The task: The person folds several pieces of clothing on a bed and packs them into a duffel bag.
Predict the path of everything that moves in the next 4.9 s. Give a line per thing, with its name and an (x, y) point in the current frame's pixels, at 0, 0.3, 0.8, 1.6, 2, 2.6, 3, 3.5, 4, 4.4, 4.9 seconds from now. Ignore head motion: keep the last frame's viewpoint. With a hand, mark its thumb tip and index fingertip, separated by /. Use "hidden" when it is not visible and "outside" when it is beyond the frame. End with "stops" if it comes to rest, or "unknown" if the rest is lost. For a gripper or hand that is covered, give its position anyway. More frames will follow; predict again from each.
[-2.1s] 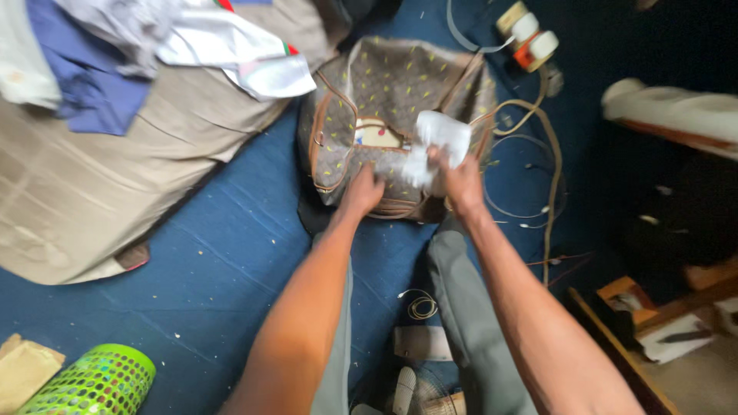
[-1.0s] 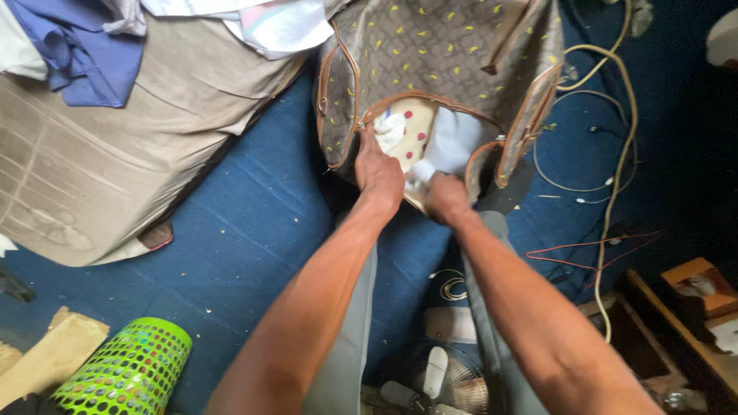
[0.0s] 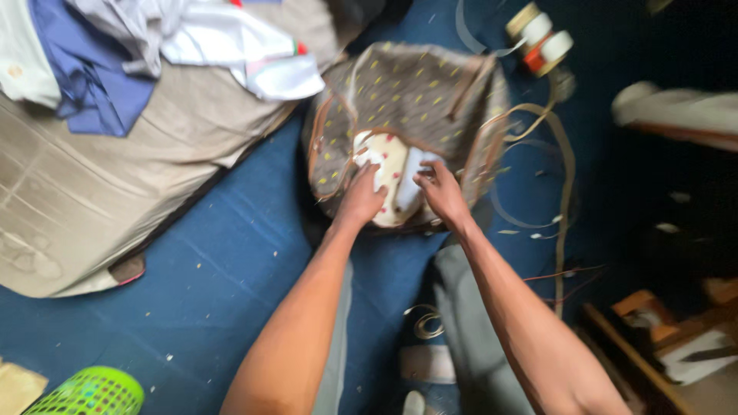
left hand: (387, 185)/(379, 162) (348, 267)/(352, 231) unknown
right hand: (417, 179)/(424, 167) (500, 271)/(490, 242) unknown

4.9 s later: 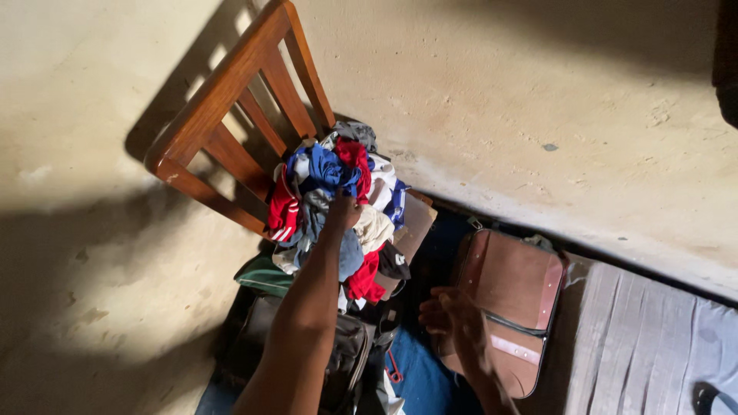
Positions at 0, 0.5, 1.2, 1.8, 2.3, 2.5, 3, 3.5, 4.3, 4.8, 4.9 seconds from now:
blue underwear: (329, 169) (339, 185) outside outside outside outside outside outside outside outside outside
left hand: (362, 201)/(354, 196) (356, 226)/(352, 206) outside outside outside outside outside outside outside outside outside
right hand: (446, 295)/(434, 291) (469, 351)/(452, 343) outside outside outside outside outside outside outside outside outside

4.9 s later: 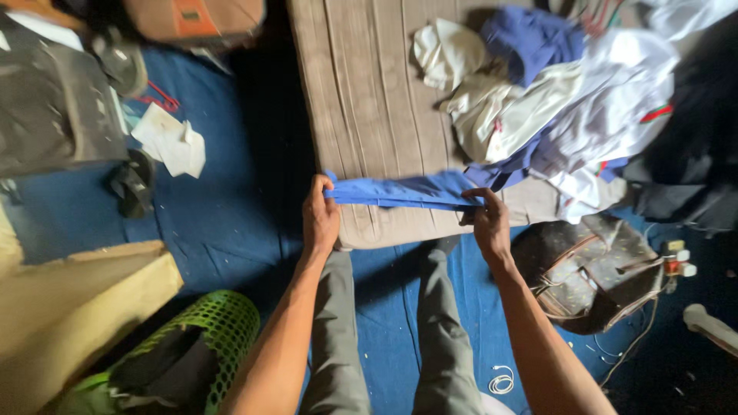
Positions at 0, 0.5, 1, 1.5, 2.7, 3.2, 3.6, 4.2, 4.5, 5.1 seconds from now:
blue underwear: (401, 191) (388, 170) (376, 175) (375, 179) (386, 178) (381, 189) (388, 175) (390, 174) (394, 181) (375, 187)
left hand: (327, 192)/(330, 186) (351, 204)/(344, 195) (355, 206)/(360, 212) (364, 211)/(355, 211) (367, 204)/(364, 198) (361, 211)/(360, 211) (359, 176)/(363, 181) (389, 187)/(390, 170) (374, 181)/(372, 173) (363, 193)/(360, 189)
right hand: (480, 213)/(465, 196) (432, 206)/(433, 197) (376, 206)/(369, 202) (400, 194)/(403, 193) (415, 196)/(412, 196) (404, 209)/(408, 204) (416, 173)/(410, 176) (408, 173)/(421, 168) (407, 180)/(412, 179) (371, 205)/(370, 193)

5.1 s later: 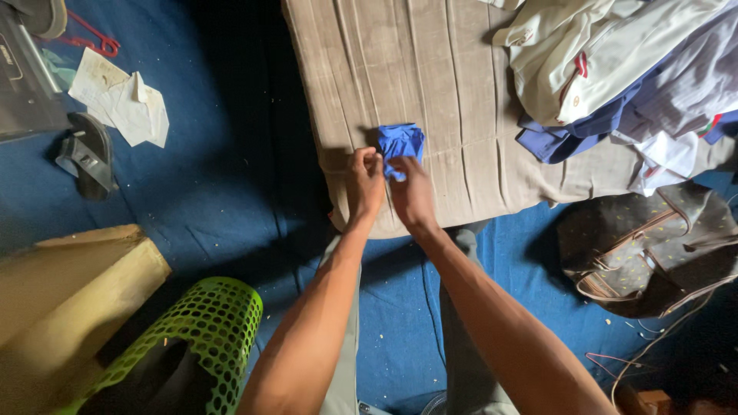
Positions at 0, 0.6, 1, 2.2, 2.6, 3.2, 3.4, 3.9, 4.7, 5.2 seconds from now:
brown patterned duffel bag: (650, 250) (650, 250) (650, 250) (650, 250) (650, 250) (650, 250) (650, 250) (650, 250) (663, 232) (671, 248)
blue underwear: (400, 148) (402, 152) (445, 216) outside outside outside outside outside outside outside
left hand: (381, 156)/(377, 150) (387, 157)/(380, 145) (441, 204)/(445, 202) unknown
right hand: (394, 178)/(393, 159) (419, 153)/(416, 152) (474, 216)/(460, 205) unknown

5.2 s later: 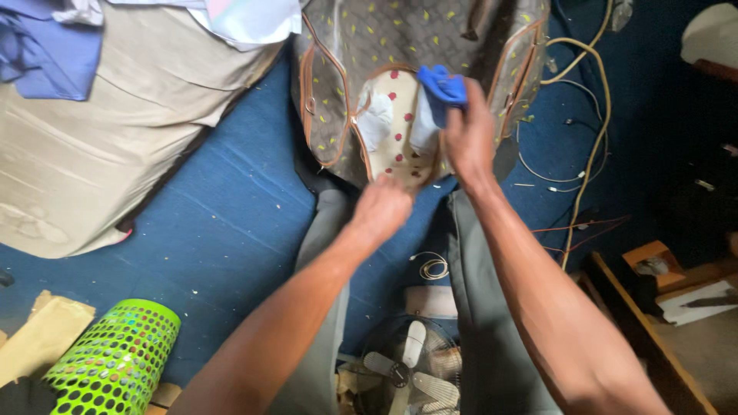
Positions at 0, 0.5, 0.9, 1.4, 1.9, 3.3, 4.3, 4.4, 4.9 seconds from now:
brown patterned duffel bag: (415, 75) (427, 79) (434, 79) (175, 375) stops
blue underwear: (442, 90) (434, 147) hidden hidden hidden hidden hidden hidden hidden
left hand: (404, 202)/(402, 200) (384, 168)/(370, 166) (378, 178)/(366, 160) (348, 170)/(339, 148) unknown
right hand: (456, 107)/(454, 86) (433, 160)/(443, 150) (380, 131)/(401, 102) (457, 194)/(460, 167) unknown

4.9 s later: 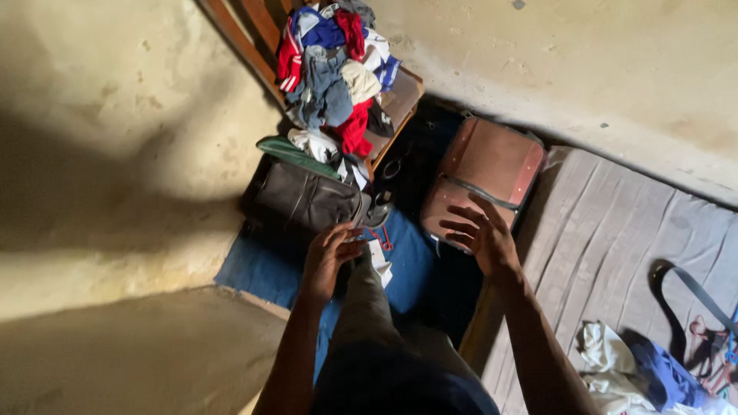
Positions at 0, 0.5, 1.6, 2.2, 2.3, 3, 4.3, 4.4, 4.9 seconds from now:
red underwear: (351, 33) (351, 33) (481, 352) outside outside outside outside outside outside
left hand: (338, 229)/(351, 224) (379, 117)/(370, 106) (482, 370)/(476, 388) outside outside outside outside outside outside
right hand: (483, 217)/(470, 195) (430, 125)/(435, 115) (532, 311)/(513, 301) outside outside outside outside outside outside

